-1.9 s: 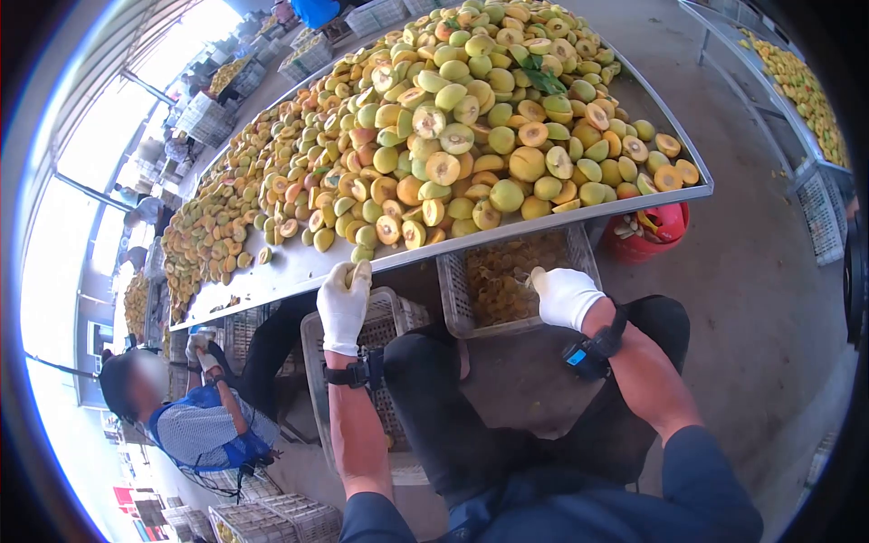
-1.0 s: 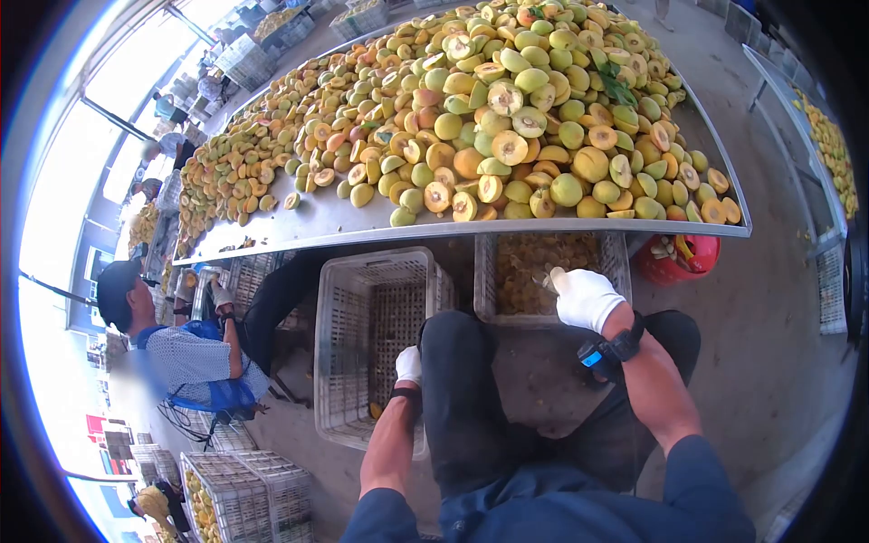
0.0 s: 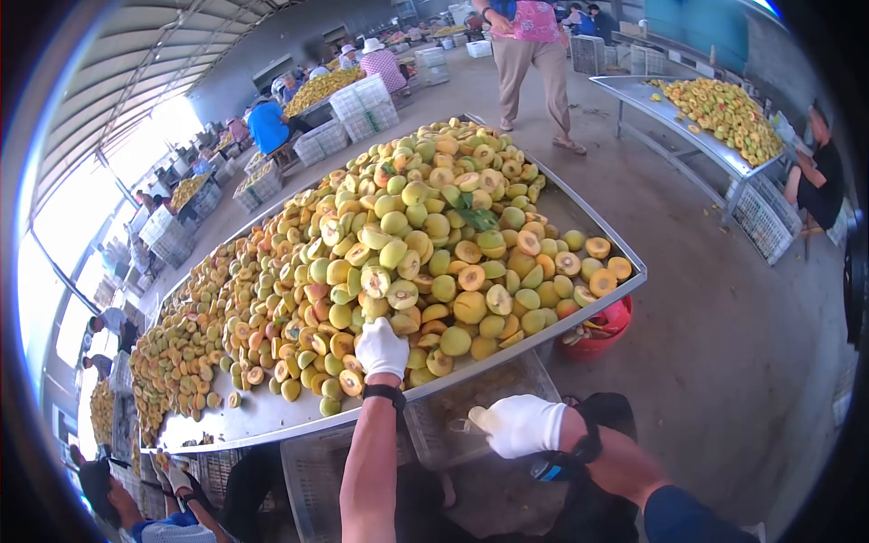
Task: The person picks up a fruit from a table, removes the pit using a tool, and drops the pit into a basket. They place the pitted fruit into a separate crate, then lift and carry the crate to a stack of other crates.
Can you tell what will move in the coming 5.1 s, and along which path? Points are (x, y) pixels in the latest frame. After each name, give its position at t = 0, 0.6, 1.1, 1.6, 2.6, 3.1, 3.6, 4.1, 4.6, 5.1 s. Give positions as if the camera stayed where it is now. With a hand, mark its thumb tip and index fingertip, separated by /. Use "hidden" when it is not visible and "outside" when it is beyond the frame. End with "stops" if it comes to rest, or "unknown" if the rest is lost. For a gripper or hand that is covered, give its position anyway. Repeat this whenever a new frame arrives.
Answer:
metal pitting tool: (472, 422) hidden hidden (439, 367) (436, 380) (442, 385) (443, 396) (438, 392) (442, 411) (445, 407)
yellow peach half: (403, 322) (408, 328) (403, 376) (408, 372) (419, 374) (430, 381) (435, 381) (425, 379) (429, 380) (437, 379)
left hand: (404, 337)/(385, 331) (422, 343)/(407, 337) (417, 381)/(420, 375) (381, 361)/(411, 361) (394, 360)/(424, 354) (408, 368)/(427, 364) (423, 358)/(440, 366) (405, 361)/(435, 353) (433, 370)/(443, 371) (429, 372)/(440, 364)
right hand: (498, 437)/(488, 427) outside/(442, 519) (409, 518)/(403, 495) (449, 386)/(457, 373) (446, 397)/(444, 382) (458, 404)/(455, 391) (450, 416)/(447, 400) (444, 415)/(442, 417) (444, 430)/(440, 426) (452, 421)/(447, 420)

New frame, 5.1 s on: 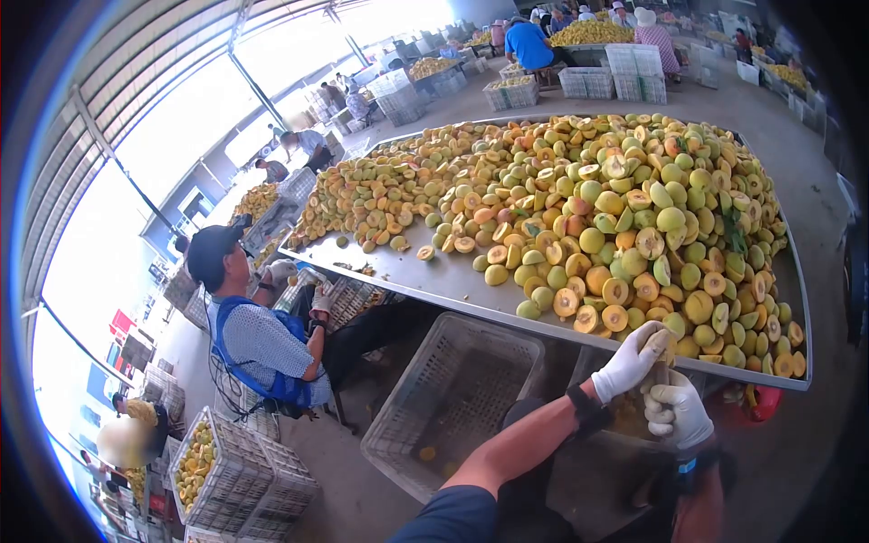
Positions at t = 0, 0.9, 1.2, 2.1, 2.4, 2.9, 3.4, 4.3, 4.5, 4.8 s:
metal pitting tool: (660, 373) (661, 378) (660, 378) (666, 387) (634, 431) (624, 449) (639, 439) (638, 413) (643, 398) (647, 381)
yellow peach half: (664, 346) (658, 350) (661, 354) (643, 352) (638, 359) (639, 361) (607, 343) hidden hidden hidden
yellow peach half: (615, 318) (615, 318) (615, 318) (615, 318) (615, 318) (615, 318) (615, 318) (611, 317) (625, 323) (616, 347)
left hand: (666, 336)/(671, 336) (669, 347)/(674, 338) (667, 341)/(677, 344) (645, 330)/(652, 341) (642, 325)/(649, 357) (644, 331)/(650, 364) (614, 365)/(609, 332) (613, 323)/(603, 307) (622, 326)/(615, 308) (616, 336)/(623, 331)
right hand: (656, 390)/(652, 386) (657, 389)/(654, 397) (656, 389)/(651, 400) (668, 406)/(671, 399) (641, 446)/(640, 441) (633, 464)/(631, 462) (651, 455)/(647, 451) (636, 433)/(641, 420) (638, 418)/(643, 402) (642, 390)/(641, 379)

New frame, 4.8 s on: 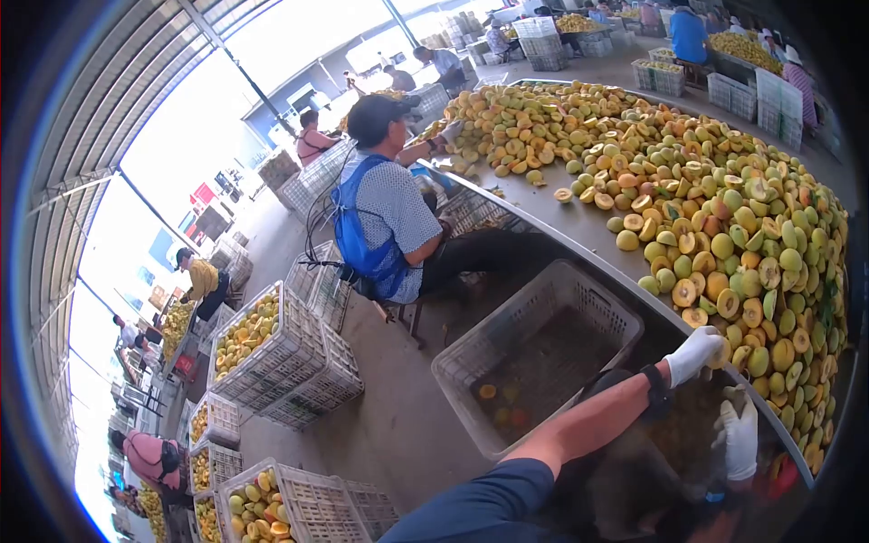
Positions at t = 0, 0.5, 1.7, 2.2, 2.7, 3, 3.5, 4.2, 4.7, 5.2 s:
metal pitting tool: (730, 396) (733, 375) (724, 391) (734, 388) (732, 398) (732, 397) (729, 410) (682, 458) (708, 423) (710, 419)
yellow peach half: (718, 353) (720, 343) (731, 375) (742, 362) (740, 369) (742, 367) (729, 387) (637, 318) hidden hidden
yellow peach half: (729, 304) (729, 304) (729, 304) (729, 304) (729, 304) (729, 304) (729, 304) (729, 304) (725, 293) (720, 282)
left hand: (723, 341)/(727, 341) (725, 311)/(732, 343) (743, 352)/(743, 373) (746, 364)/(749, 364) (751, 364)/(747, 370) (751, 363)/(748, 371) (747, 361)/(742, 384) (651, 336)/(632, 319) (733, 300)/(726, 288) (725, 311)/(721, 293)
right hand: (725, 403)/(725, 393) (725, 390)/(733, 384) (718, 407)/(724, 403) (720, 408)/(721, 390) (722, 412)/(722, 408) (724, 413)/(723, 408) (726, 427)/(718, 426) (674, 469)/(686, 450) (705, 445)/(714, 422) (706, 438)/(716, 418)

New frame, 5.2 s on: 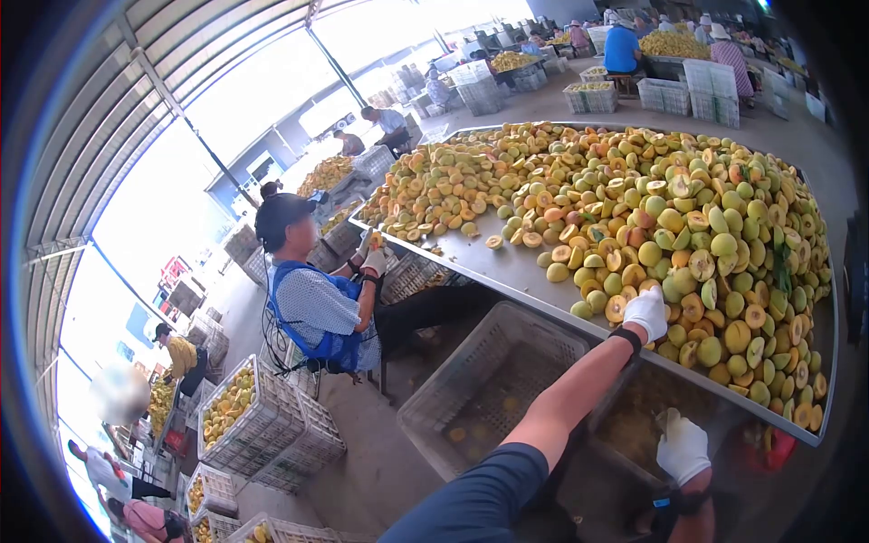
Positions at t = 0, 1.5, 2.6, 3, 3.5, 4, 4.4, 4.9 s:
metal pitting tool: (665, 419) (676, 390) (675, 394) (683, 392) (681, 401) (683, 405) (684, 415) (700, 418)
yellow peach half: (650, 289) (679, 374) (685, 378) (682, 375) (684, 381) (687, 389) (677, 396) (667, 392)
left hand: (661, 315)/(654, 299) (674, 354)/(693, 359) (687, 357)/(693, 368) (689, 349)/(698, 368) (688, 368)/(690, 367) (695, 366)/(691, 387) (691, 367)/(689, 391) (676, 393)/(677, 382)
right hand: (665, 438)/(672, 417) (671, 406)/(680, 401) (665, 415)/(665, 405) (671, 416)/(671, 414) (669, 428)/(667, 424) (680, 425)/(677, 424) (675, 434)/(669, 435) (699, 441)/(702, 429)

